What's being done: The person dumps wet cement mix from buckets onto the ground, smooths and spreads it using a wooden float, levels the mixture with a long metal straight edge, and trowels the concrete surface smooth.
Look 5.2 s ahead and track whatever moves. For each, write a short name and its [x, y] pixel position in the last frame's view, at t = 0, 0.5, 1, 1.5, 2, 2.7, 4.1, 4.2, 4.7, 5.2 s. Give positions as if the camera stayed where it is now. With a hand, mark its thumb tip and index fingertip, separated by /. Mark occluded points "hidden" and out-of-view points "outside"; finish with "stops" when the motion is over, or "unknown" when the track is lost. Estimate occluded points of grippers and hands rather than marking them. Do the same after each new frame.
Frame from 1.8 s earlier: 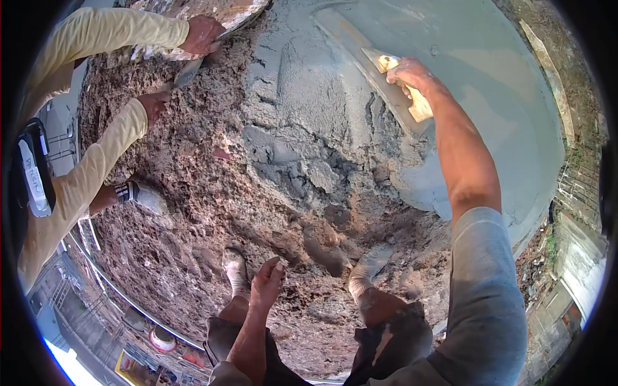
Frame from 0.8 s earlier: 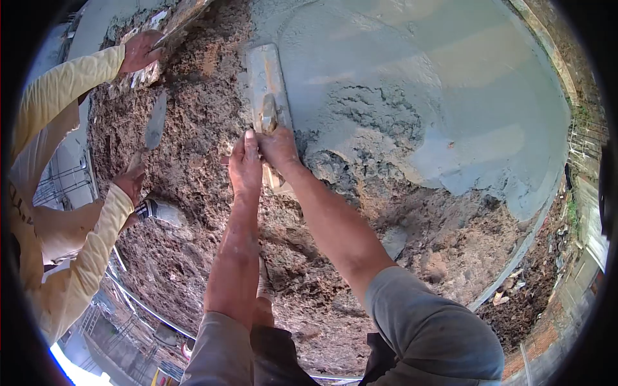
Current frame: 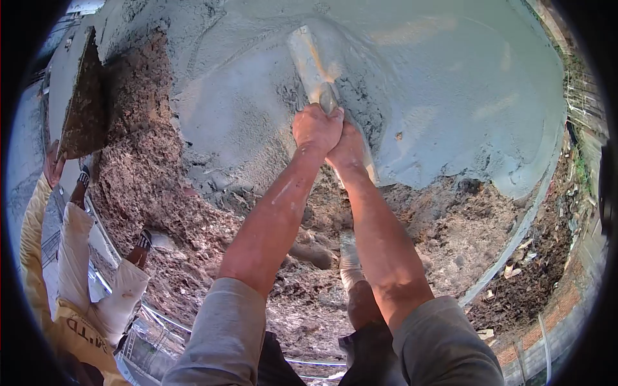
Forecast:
wooden float: [326, 95] [432, 127] [444, 108] [472, 134] [292, 114] outside [457, 44] [452, 62] outside [499, 79]
left hand: [341, 109]/[320, 116] [355, 186]/[347, 167] [302, 285]/[302, 269] [328, 272]/[336, 261] [324, 243]/[332, 234] [371, 241]/[329, 203] [413, 252]/[385, 231] [397, 252]/[371, 234] [435, 207]/[417, 187] [420, 202]/[402, 187]
right hand: [316, 137]/[334, 125] [425, 138]/[424, 137] [441, 143]/[448, 137] [480, 129]/[472, 135] [292, 149]/[307, 137] [268, 1]/[286, 13] [461, 48]/[460, 56] [456, 66]/[451, 73] outside/[444, 5] [516, 103]/[508, 91]

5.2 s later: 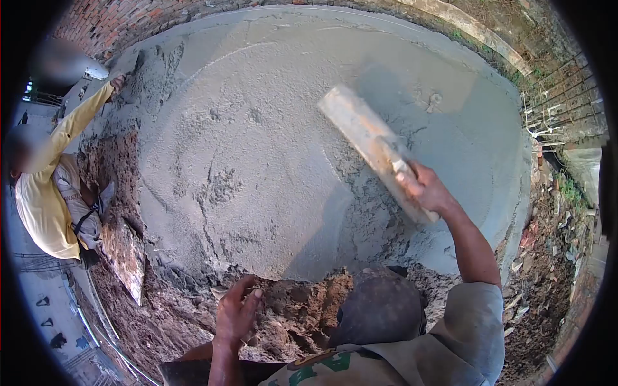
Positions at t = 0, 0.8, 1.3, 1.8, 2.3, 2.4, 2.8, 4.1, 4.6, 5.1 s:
wooden float: [379, 152] [431, 101] [482, 118] [413, 76] [426, 88] [448, 93] [467, 108] [443, 104] [257, 74] [346, 66]
left hand: [259, 293]/[251, 280] [292, 277]/[280, 262] [297, 282]/[286, 272] [296, 280]/[288, 272] [305, 273]/[297, 265] [310, 272]/[301, 263] [302, 284]/[294, 276] [279, 280]/[274, 272] [258, 281]/[255, 274] [272, 272]/[269, 267]
right hand: [399, 174]/[402, 160] [434, 102]/[437, 110] [496, 111]/[483, 119] [423, 65]/[411, 71] [427, 80]/[427, 97] [450, 83]/[448, 99] [484, 101]/[472, 103] [463, 92]/[448, 94] [247, 65]/[254, 79] [336, 57]/[344, 67]

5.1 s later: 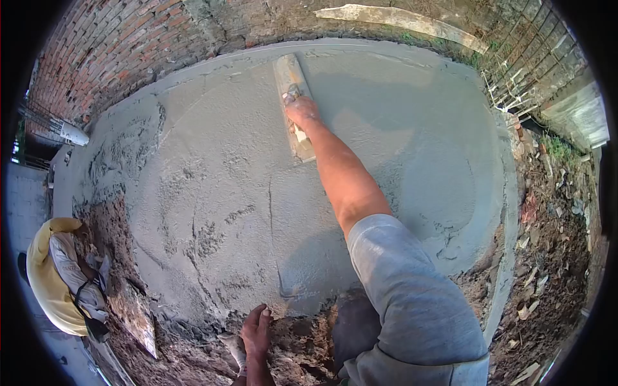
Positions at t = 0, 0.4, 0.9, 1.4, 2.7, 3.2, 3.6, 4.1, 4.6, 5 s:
wooden float: [295, 102] [407, 95] [476, 123] [471, 145] [336, 239] [464, 229] [282, 244] [398, 139] [487, 206] [387, 237]
left hand: [266, 312]/[264, 307] [302, 299]/[296, 293] [318, 288]/[311, 283] [325, 286]/[316, 281] [267, 252]/[258, 241] [269, 267]/[263, 258] [244, 278]/[236, 267] [284, 273]/[276, 261] [299, 268]/[293, 257] [315, 254]/[309, 244]
right hand: [284, 96]/[295, 102] [409, 84]/[407, 99] [483, 111]/[475, 123] [483, 139]/[476, 153] [333, 262]/[343, 254] [463, 234]/[458, 237] [283, 263]/[293, 247] [395, 134]/[396, 147] [496, 200]/[486, 211] [390, 261]/[396, 248]

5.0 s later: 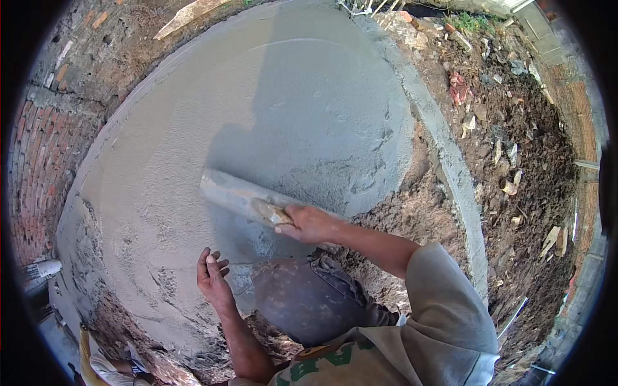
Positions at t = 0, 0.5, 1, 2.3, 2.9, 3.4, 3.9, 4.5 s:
wooden float: [268, 207] [380, 120] [375, 108] [177, 304] [204, 155] [198, 119] [121, 263] [163, 369]
left hand: [209, 257]/[209, 249] [213, 254]/[214, 247] [203, 263]/[202, 257] [189, 335]/[192, 328] [184, 330]/[186, 322] [140, 344]/[141, 339] [179, 372]/[176, 369] outside
right hand: [279, 229]/[289, 210] [384, 126]/[391, 133] [396, 101]/[383, 112] [174, 307]/[183, 294] [202, 146]/[214, 151] [188, 115]/[202, 99] [123, 262]/[118, 250] [184, 379]/[169, 365]

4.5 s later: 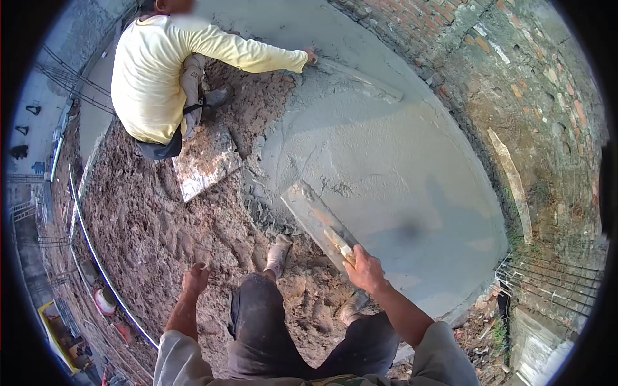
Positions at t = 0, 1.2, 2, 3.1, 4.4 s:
wooden float: [323, 228] [380, 312] [148, 230] [82, 238] [85, 262]
left hand: [208, 269]/[203, 265] [204, 330]/[197, 315] outside [131, 345]/[141, 347] [113, 311]/[117, 310]
right hand: [347, 263]/[355, 249] [395, 325]/[401, 314] [146, 230]/[148, 213] [79, 240]/[81, 233] [83, 263]/[83, 259]

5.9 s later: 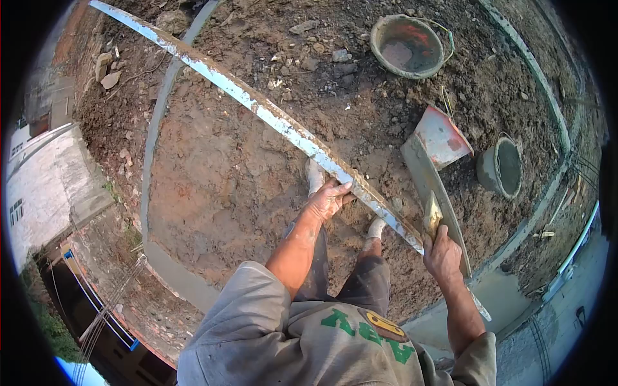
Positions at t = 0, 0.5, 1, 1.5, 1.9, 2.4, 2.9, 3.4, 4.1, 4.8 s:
wooden float: [435, 205] [489, 272] [475, 328] [480, 302] [524, 322] [526, 352] [471, 321] [460, 235] hidden hidden
long metal straight edge: [314, 151] [337, 151] [374, 179] [255, 95] [441, 251] [454, 235] [474, 226] [365, 178] hidden hidden
left hand: [347, 185]/[349, 177] [348, 172]/[352, 156] [385, 169]/[393, 167] [362, 154]/[368, 157] [329, 147]/[350, 151] [282, 119]/[318, 120] [267, 166]/[334, 130] [166, 81]/[227, 90] unknown
right hand: [427, 240]/[439, 236] [478, 305]/[487, 301] [484, 327]/[483, 327] [478, 325]/[480, 313] [505, 346]/[501, 338] [505, 363]/[502, 358] [474, 317]/[472, 318] [464, 273]/[483, 248] unknown

